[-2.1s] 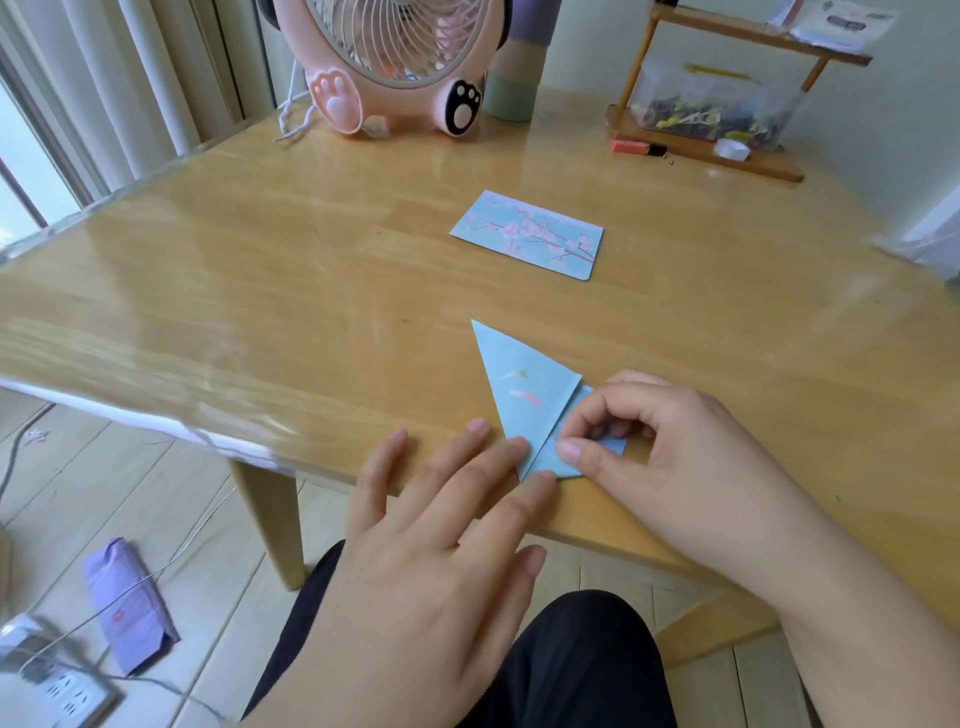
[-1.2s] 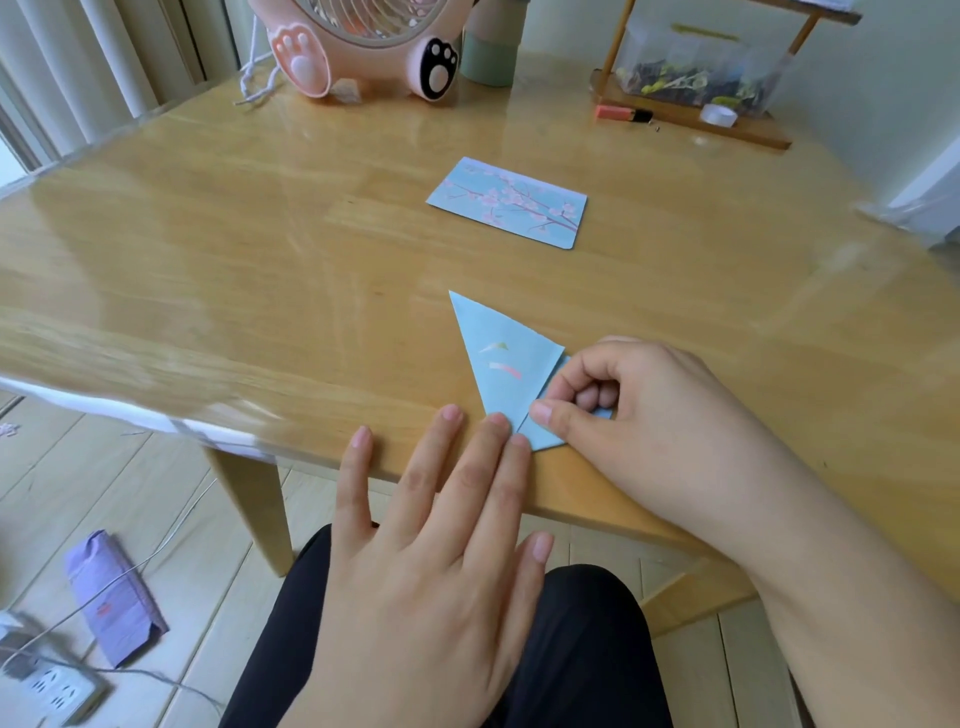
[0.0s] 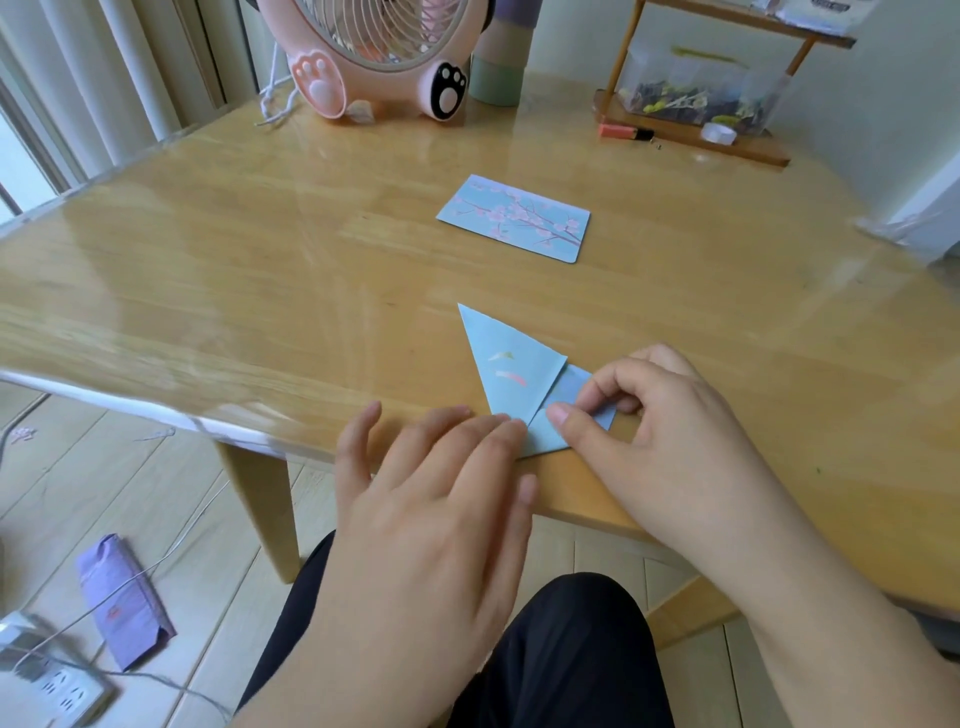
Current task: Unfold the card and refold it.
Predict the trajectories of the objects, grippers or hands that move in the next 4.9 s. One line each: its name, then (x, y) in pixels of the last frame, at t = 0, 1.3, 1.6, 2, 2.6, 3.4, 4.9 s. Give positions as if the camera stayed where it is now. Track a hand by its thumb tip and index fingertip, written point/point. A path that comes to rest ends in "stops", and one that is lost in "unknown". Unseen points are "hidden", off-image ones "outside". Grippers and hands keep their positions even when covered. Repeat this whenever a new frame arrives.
light blue folded paper card: (528, 384) (611, 71) (606, 92) (607, 95) (605, 99) (611, 92) (595, 86)
left hand: (514, 471)/(512, 437) (602, 179)/(589, 202) (598, 192)/(602, 206) (609, 202)/(600, 215) (611, 193)/(598, 214) (587, 180)/(597, 191) (588, 191)/(575, 217)
right hand: (551, 403)/(576, 413) (590, 167)/(604, 176) (613, 173)/(625, 200) (609, 176)/(623, 208) (598, 171)/(616, 206) (595, 172)/(610, 197) (575, 174)/(590, 201)

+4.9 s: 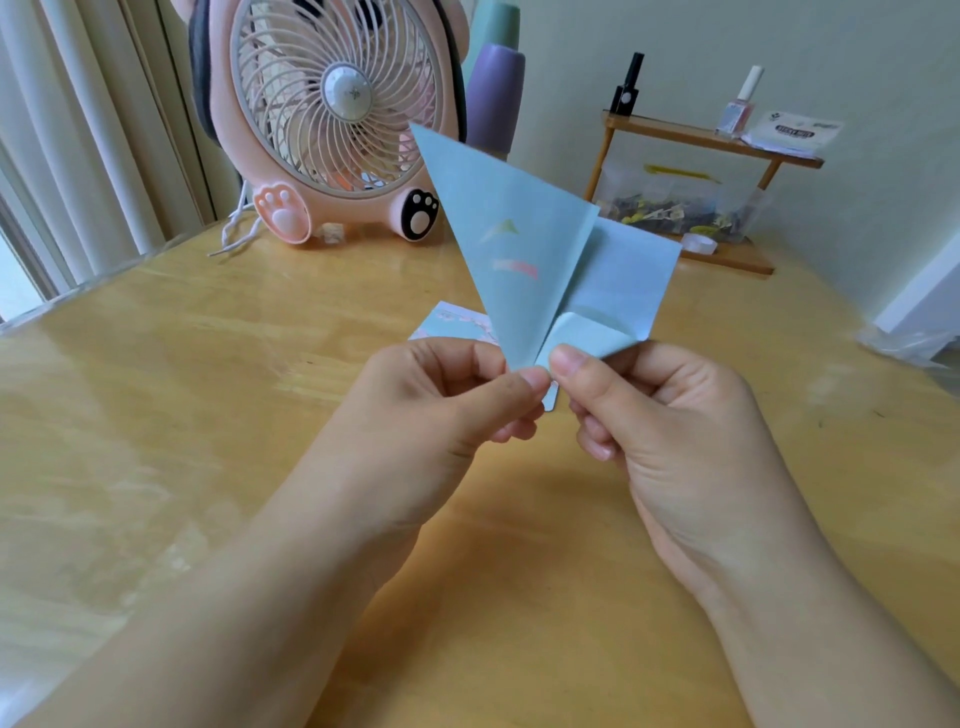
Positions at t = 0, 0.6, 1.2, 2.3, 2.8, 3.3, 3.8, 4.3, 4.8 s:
light blue folded paper card: (552, 264) (540, 306) (508, 413) (496, 556) (504, 542) (505, 546) (511, 553) (497, 550) (511, 543)
left hand: (553, 381)/(537, 415) (540, 406)/(517, 431) (508, 507)/(487, 551) outside/(461, 654) outside/(450, 660) (447, 656)/(458, 645) (440, 679)/(458, 658) (448, 701)/(456, 654) (438, 710)/(450, 678)
right hand: (534, 364)/(555, 394) (532, 404)/(532, 421) (547, 482)/(582, 511) (504, 584)/(508, 595) (491, 538)/(502, 494) (497, 558)/(514, 535) (580, 554)/(586, 587) (471, 559)/(465, 578) (498, 443)/(497, 456)

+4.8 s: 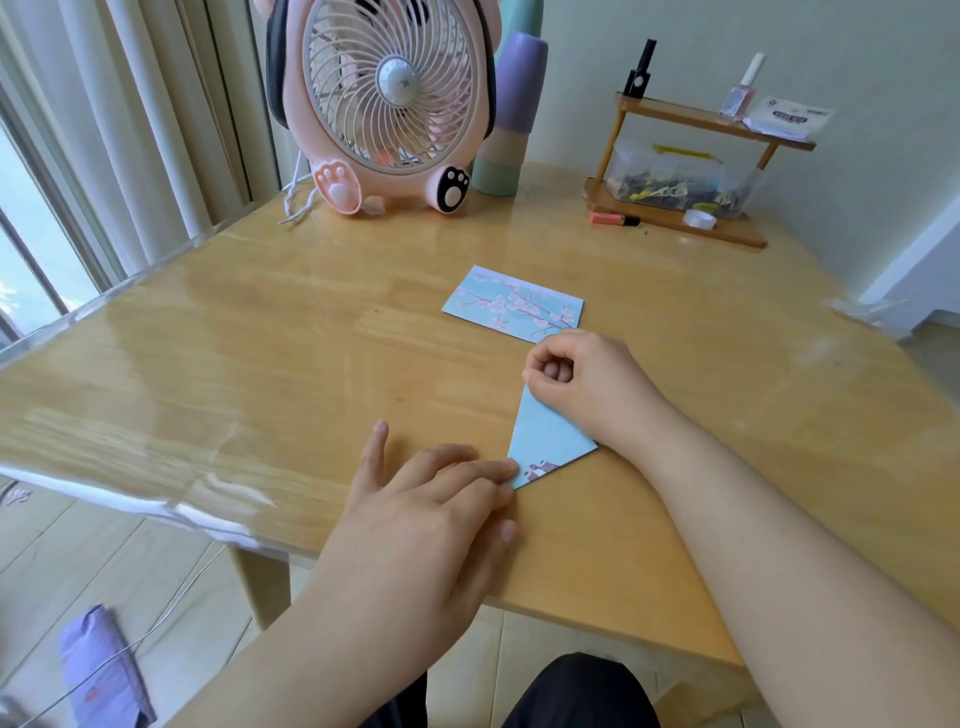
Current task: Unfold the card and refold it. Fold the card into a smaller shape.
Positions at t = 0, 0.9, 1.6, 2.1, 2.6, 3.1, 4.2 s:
light blue folded paper card: (543, 435) (564, 404) (531, 434) (528, 421) (391, 308) (398, 292) (398, 292)
light blue cherry blossom card: (514, 303) (514, 303) (514, 303) (514, 303) (505, 299) (501, 327) (601, 294)
left hand: (501, 523)/(502, 519) (489, 384)/(491, 391) (471, 434)/(497, 417) (483, 416)/(485, 389) (335, 293)/(356, 286) (424, 322)/(447, 270) (526, 343)/(563, 333)
right hand: (528, 374)/(529, 382) (557, 377)/(561, 382) (585, 428)/(597, 444) (545, 407)/(556, 410) (515, 337)/(524, 305) (569, 332)/(545, 328) (590, 333)/(616, 350)

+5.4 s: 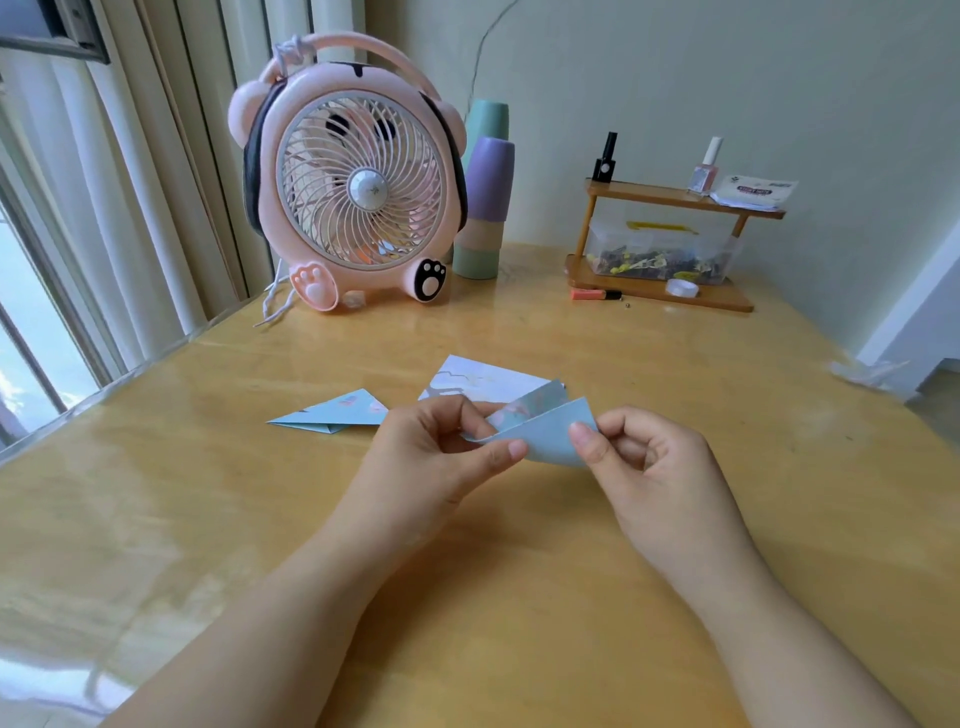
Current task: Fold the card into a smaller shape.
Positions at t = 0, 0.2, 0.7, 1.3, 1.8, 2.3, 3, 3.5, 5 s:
light blue cherry blossom card: (543, 428) (550, 430) (576, 493) (584, 510) (584, 508) (584, 512) (586, 493) (588, 495) (591, 510)
left hand: (530, 450)/(492, 458) (531, 452)/(486, 447) (532, 474)/(504, 464) (522, 471)/(522, 425) (534, 476)/(531, 443) (524, 472)/(530, 453) (497, 449)/(501, 445) (495, 442)/(495, 445) (527, 480)/(542, 437)
right hand: (569, 423)/(581, 459) (571, 440)/(574, 462) (546, 472)/(566, 408) (570, 477)/(579, 489) (569, 477)/(583, 489) (562, 470)/(580, 486) (588, 466)/(595, 481) (591, 467)/(593, 477) (582, 473)/(582, 485)

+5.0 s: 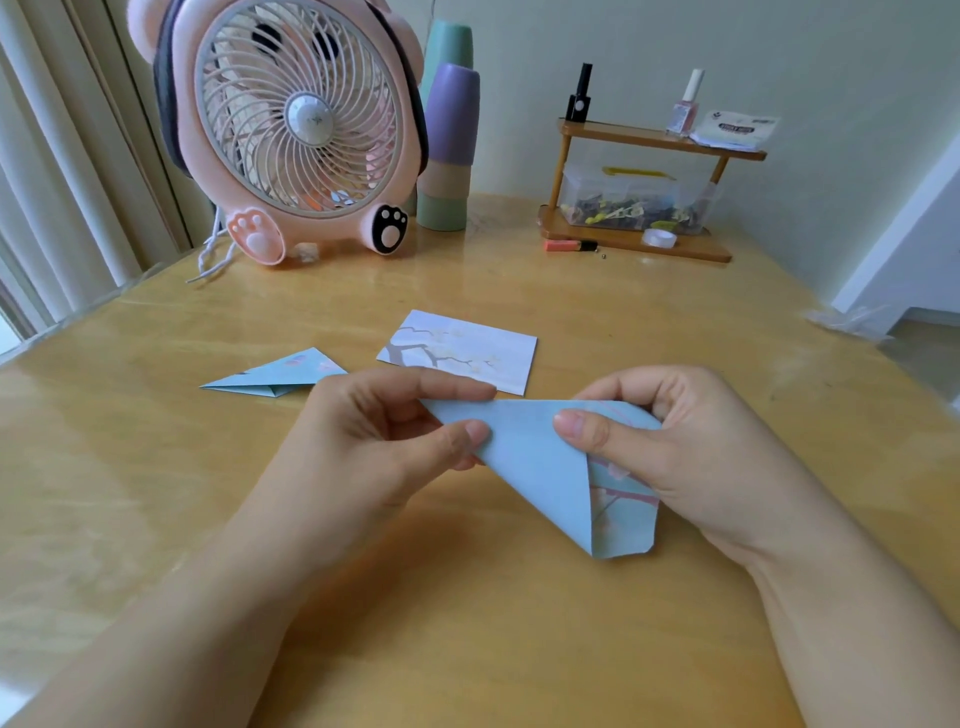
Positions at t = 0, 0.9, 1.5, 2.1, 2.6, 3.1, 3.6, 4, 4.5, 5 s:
left hand: (490, 435)/(508, 386) (454, 405)/(454, 405) (498, 439)/(508, 389) (495, 437)/(504, 396) (459, 420)/(453, 375) (480, 422)/(484, 391) (513, 444)/(517, 414) (492, 437)/(511, 415) (490, 436)/(509, 411) (507, 432)/(509, 406)
right hand: (554, 425)/(555, 439) (573, 416)/(575, 432) (557, 430)/(560, 445) (557, 427)/(554, 446) (572, 418)/(568, 432) (562, 432)/(563, 447) (556, 443)/(562, 442) (572, 434)/(570, 400) (555, 418)/(568, 405) (556, 445)/(563, 455)

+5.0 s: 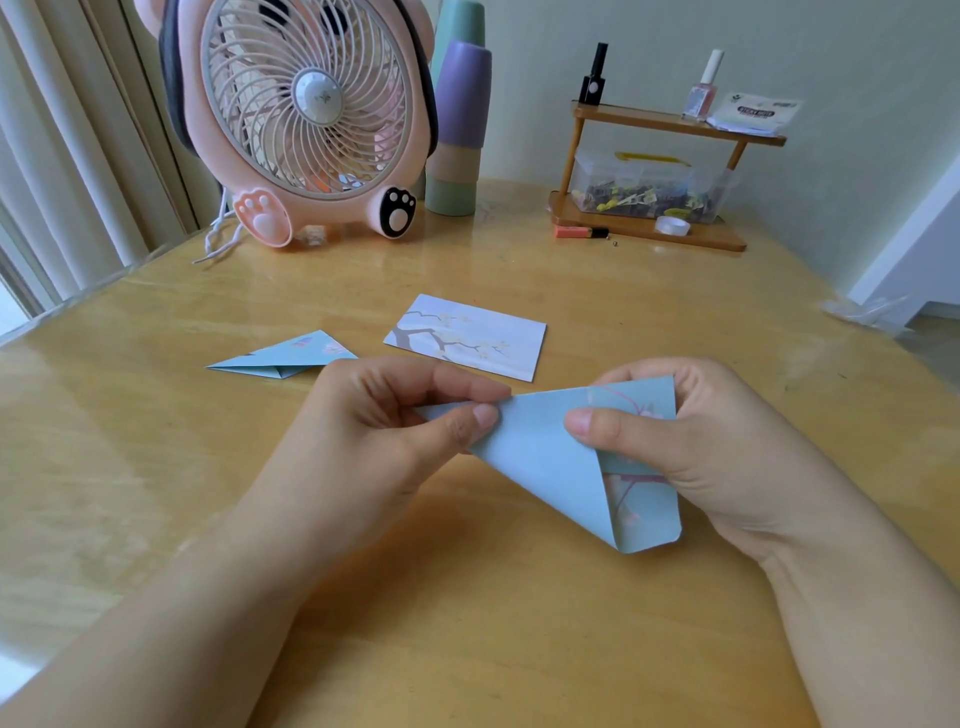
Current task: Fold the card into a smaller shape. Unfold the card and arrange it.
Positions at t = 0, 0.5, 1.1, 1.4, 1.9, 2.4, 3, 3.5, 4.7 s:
light blue cherry blossom card: (579, 458) (581, 456) (581, 479) (581, 480) (555, 505) (510, 511) (515, 499) stops
left hand: (517, 416)/(520, 389) (498, 418)/(518, 390) (514, 451)/(565, 393) (524, 448)/(562, 401) (519, 501)/(519, 439) (483, 606)/(512, 503) (488, 616)/(512, 509) (500, 590)/(510, 508) (480, 626)/(513, 523)
right hand: (568, 430)/(574, 440) (556, 429)/(588, 444) (563, 433)/(611, 463) (561, 432)/(600, 457) (514, 470)/(532, 462) (468, 469)/(489, 445) (517, 469)/(549, 492) (510, 484)/(543, 444) (572, 489)/(582, 509)

